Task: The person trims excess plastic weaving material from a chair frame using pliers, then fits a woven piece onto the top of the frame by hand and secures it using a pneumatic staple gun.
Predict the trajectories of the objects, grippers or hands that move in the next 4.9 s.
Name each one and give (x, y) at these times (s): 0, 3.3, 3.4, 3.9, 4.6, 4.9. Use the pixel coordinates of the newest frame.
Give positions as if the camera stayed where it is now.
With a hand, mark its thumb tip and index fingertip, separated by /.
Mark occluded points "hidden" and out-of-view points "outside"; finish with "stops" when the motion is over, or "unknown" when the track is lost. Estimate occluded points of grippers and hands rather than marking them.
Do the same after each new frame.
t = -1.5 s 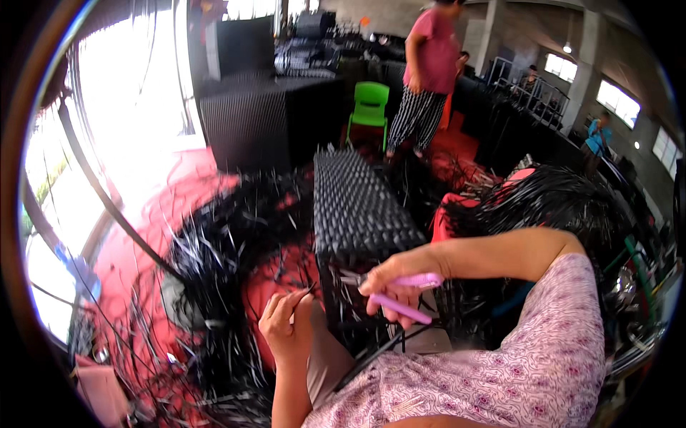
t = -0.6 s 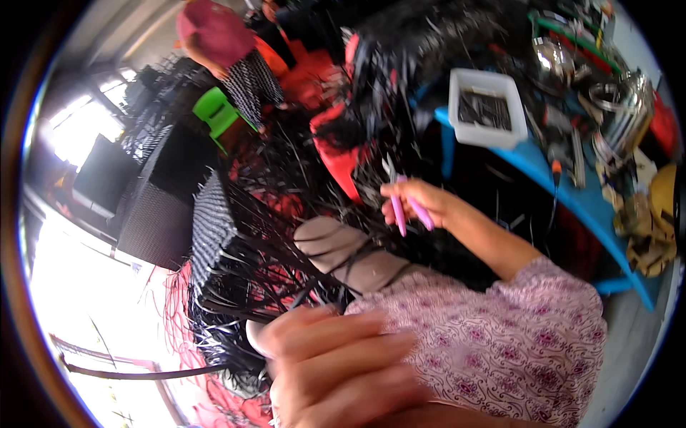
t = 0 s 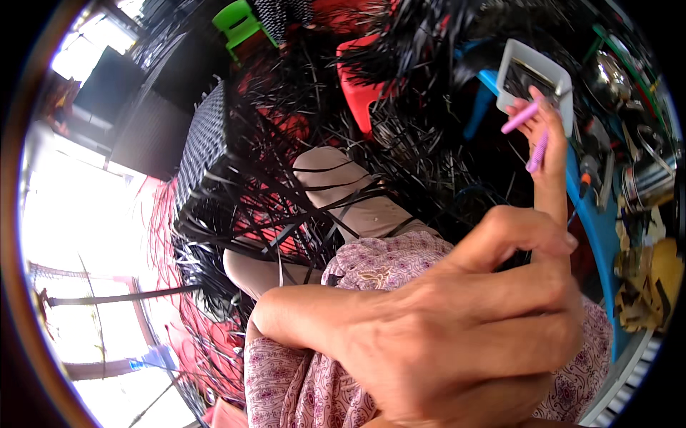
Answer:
pink-handled pliers: (538, 118) hidden hidden (524, 83) stops
black woven chair frame: (225, 171) (225, 171) (225, 171) (224, 171) (236, 158) (227, 127)

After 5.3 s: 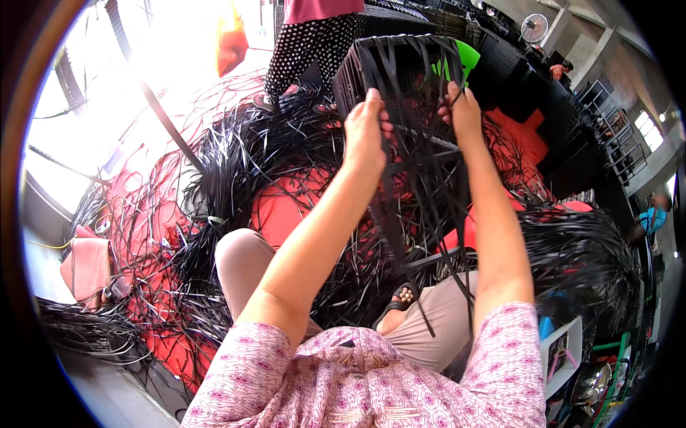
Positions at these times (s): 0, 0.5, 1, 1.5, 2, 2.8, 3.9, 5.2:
black woven chair frame: (405, 123) (312, 98) (248, 126) (323, 108) (359, 125) (362, 193) (358, 176) (357, 158)
left hand: (377, 88)/(387, 105) (378, 84)/(383, 86) (355, 97)/(348, 90) (271, 146)/(272, 146) (316, 147)/(319, 151) (333, 136)/(331, 133) (372, 264)/(372, 280) (355, 169)/(338, 161)
right hand: (457, 85)/(452, 92) (324, 46)/(352, 54) (238, 97)/(258, 81) (402, 33)/(400, 28) (396, 147)/(390, 150) (384, 135)/(383, 134) (399, 231)/(390, 242) (382, 224)/(381, 218)

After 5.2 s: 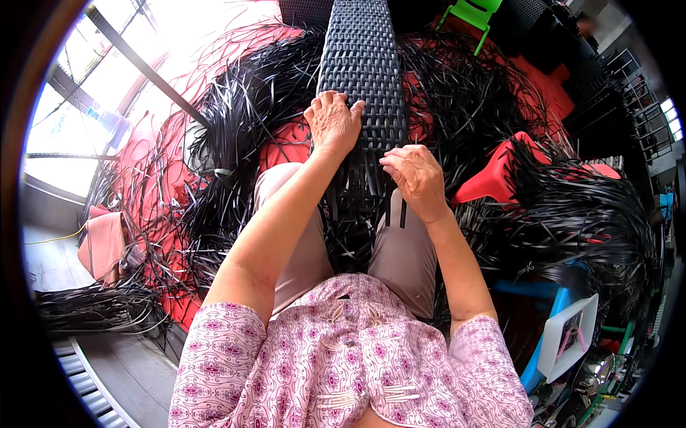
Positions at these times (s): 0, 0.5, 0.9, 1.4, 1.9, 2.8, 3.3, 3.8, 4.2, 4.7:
black woven chair frame: (361, 91) (362, 89) (365, 97) (367, 104) (369, 106) (368, 113) (365, 103) (364, 97) stops
right hand: (390, 166)/(390, 159) (391, 142)/(386, 147) (402, 155)/(393, 155) (389, 191)/(374, 194) (411, 175)/(414, 165) (394, 194)/(391, 173) (372, 178)/(367, 166) (382, 134)/(376, 144) (381, 123)/(371, 137) (374, 111)/(363, 129)

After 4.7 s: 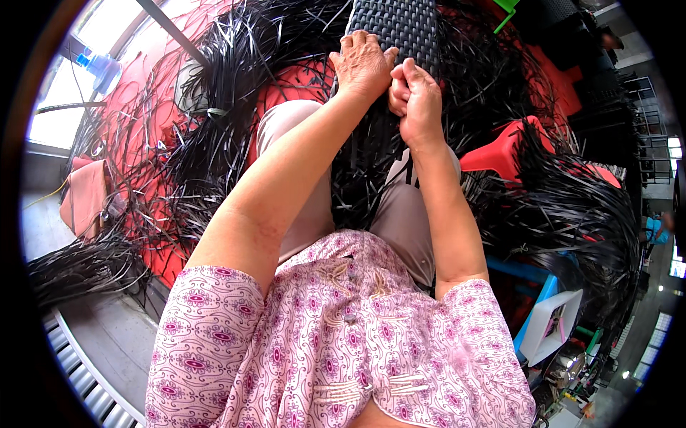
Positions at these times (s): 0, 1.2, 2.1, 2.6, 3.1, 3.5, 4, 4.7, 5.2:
black woven chair frame: (394, 39) (389, 61) (402, 35) (407, 46) (408, 53) (407, 58) (413, 62) (412, 70) (420, 64)
left hand: (396, 53)/(372, 40) (344, 140)/(346, 141) (406, 187)/(405, 201) (413, 140)/(414, 152) (412, 143)/(411, 141) (404, 137)/(405, 142) (401, 138)/(394, 142) (383, 129)/(389, 132) (376, 118)/(385, 125)
right hand: (413, 59)/(397, 75) (377, 133)/(372, 149) (396, 204)/(389, 220) (438, 195)/(427, 205) (439, 160)/(435, 154) (414, 147)/(425, 134) (418, 141)/(425, 131) (439, 140)/(434, 138) (415, 148)/(406, 155)

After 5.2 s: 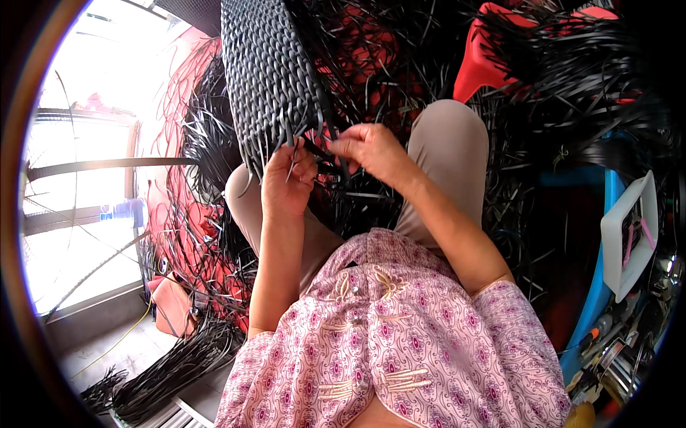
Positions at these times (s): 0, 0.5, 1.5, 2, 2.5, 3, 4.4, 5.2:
black woven chair frame: (273, 77) (246, 88) (249, 93) (251, 92) (249, 88) (248, 87) (247, 85) (247, 93)
left hand: (284, 146)/(297, 144) (262, 166)/(277, 159) (287, 153)/(290, 161) (288, 154)/(290, 163) (289, 156)/(286, 170) (287, 154)/(289, 163) (298, 152)/(300, 158) (312, 146)/(321, 150)
right hand: (333, 144)/(336, 152) (294, 178)/(297, 163) (331, 143)/(326, 125) (324, 141)/(320, 122) (322, 144)/(318, 124) (334, 137)/(329, 122) (321, 114)/(322, 122) (345, 142)/(349, 135)

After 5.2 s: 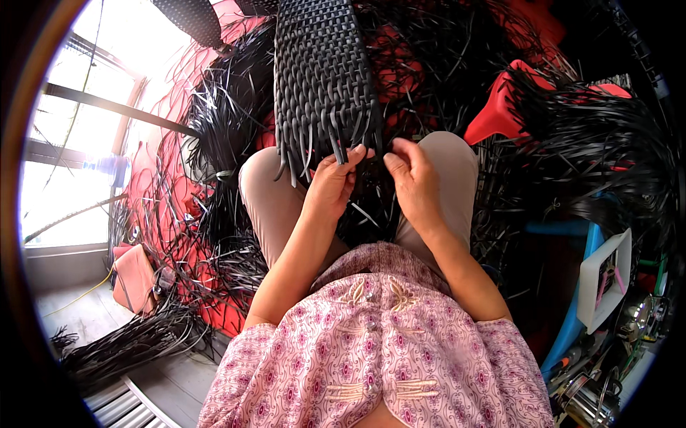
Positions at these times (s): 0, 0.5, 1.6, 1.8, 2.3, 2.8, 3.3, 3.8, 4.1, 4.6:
black woven chair frame: (324, 75) (322, 72) (327, 71) (328, 72) (331, 76) (325, 81) (302, 68) (294, 36) (325, 28) (345, 31)
left hand: (360, 146)/(365, 153) (361, 153)/(360, 160) (379, 158)/(383, 158) (376, 147)/(392, 155) (384, 134)/(393, 142) (374, 138)/(382, 145) (356, 104)/(372, 111) outside/(392, 21) (407, 6)/(416, 39) (443, 32)/(443, 65)
right hand: (393, 152)/(394, 147) (370, 126)/(380, 153) (386, 146)/(394, 152) (385, 147)/(390, 156) (386, 152)/(390, 156) (372, 152)/(381, 130) (362, 115)/(356, 117) (375, 73)/(369, 59) (402, 72)/(397, 60) (413, 89)/(410, 69)

